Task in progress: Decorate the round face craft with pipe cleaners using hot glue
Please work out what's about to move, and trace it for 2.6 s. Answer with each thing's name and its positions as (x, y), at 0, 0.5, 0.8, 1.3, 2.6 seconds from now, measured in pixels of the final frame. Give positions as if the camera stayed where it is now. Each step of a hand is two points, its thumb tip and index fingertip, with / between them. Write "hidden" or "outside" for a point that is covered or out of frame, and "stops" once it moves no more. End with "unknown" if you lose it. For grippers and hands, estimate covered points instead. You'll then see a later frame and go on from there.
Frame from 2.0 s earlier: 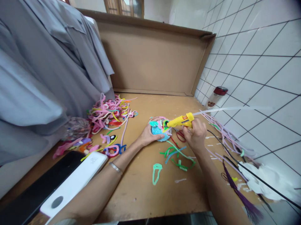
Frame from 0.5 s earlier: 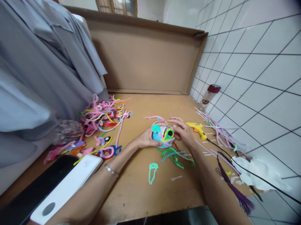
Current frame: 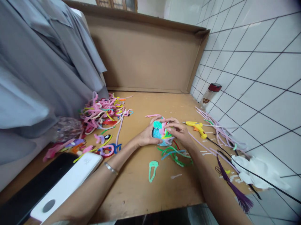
left hand: (163, 143)/(166, 121) (162, 140)/(164, 122) (162, 135)/(164, 123) (159, 134)/(162, 121) (152, 134)/(153, 131)
right hand: (167, 129)/(164, 129) (166, 130)/(167, 129) (166, 130)/(166, 130) (174, 123)/(174, 121) (174, 122)/(174, 127)

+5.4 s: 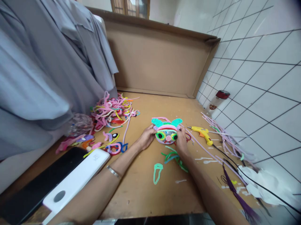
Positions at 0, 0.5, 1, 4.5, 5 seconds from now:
round pipe cleaner face craft: (166, 133) (165, 134) (165, 134) (164, 125) (164, 125)
left hand: (158, 132)/(159, 127) (163, 132)/(165, 125) (163, 134)/(165, 122) (160, 122)/(158, 121) (160, 122)/(158, 121)

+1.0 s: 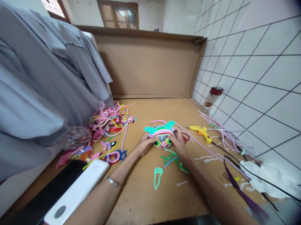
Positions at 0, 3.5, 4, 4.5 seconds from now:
round pipe cleaner face craft: (162, 137) (161, 128) stops
left hand: (160, 138)/(161, 125) (156, 125)/(154, 124) stops

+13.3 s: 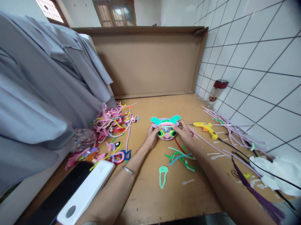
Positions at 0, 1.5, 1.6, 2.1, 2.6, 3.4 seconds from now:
round pipe cleaner face craft: (166, 129) (166, 130) (166, 130) (165, 128) (152, 119) (157, 120)
left hand: (162, 126)/(162, 123) (161, 125)/(162, 123) (159, 126)/(163, 122) (167, 136)/(164, 125) (154, 122)/(151, 117) (158, 124)/(155, 117)
right hand: (172, 125)/(175, 125) (172, 126)/(175, 124) (173, 126)/(175, 124) (173, 125)/(174, 123) (184, 120)/(182, 119) (172, 123)/(171, 124)

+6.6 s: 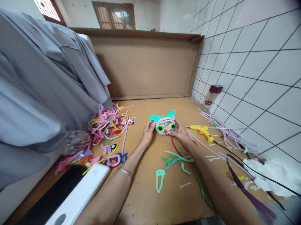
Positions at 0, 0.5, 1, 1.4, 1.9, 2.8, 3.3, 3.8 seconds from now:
round pipe cleaner face craft: (166, 126) (166, 126) (166, 126) (166, 126) (173, 118) (165, 121) (165, 122) hidden
left hand: (155, 123)/(155, 122) (155, 123)/(155, 125) (156, 123)/(155, 124) (156, 123)/(156, 124) (154, 122)/(156, 122) (157, 130)/(160, 127) (158, 129)/(158, 123) (158, 130)/(158, 124)
right hand: (166, 132)/(170, 117) (166, 133)/(169, 118) (165, 135)/(170, 117) (163, 135)/(174, 115) (171, 124)/(180, 111) (162, 127)/(172, 113) (161, 129)/(171, 115) unknown

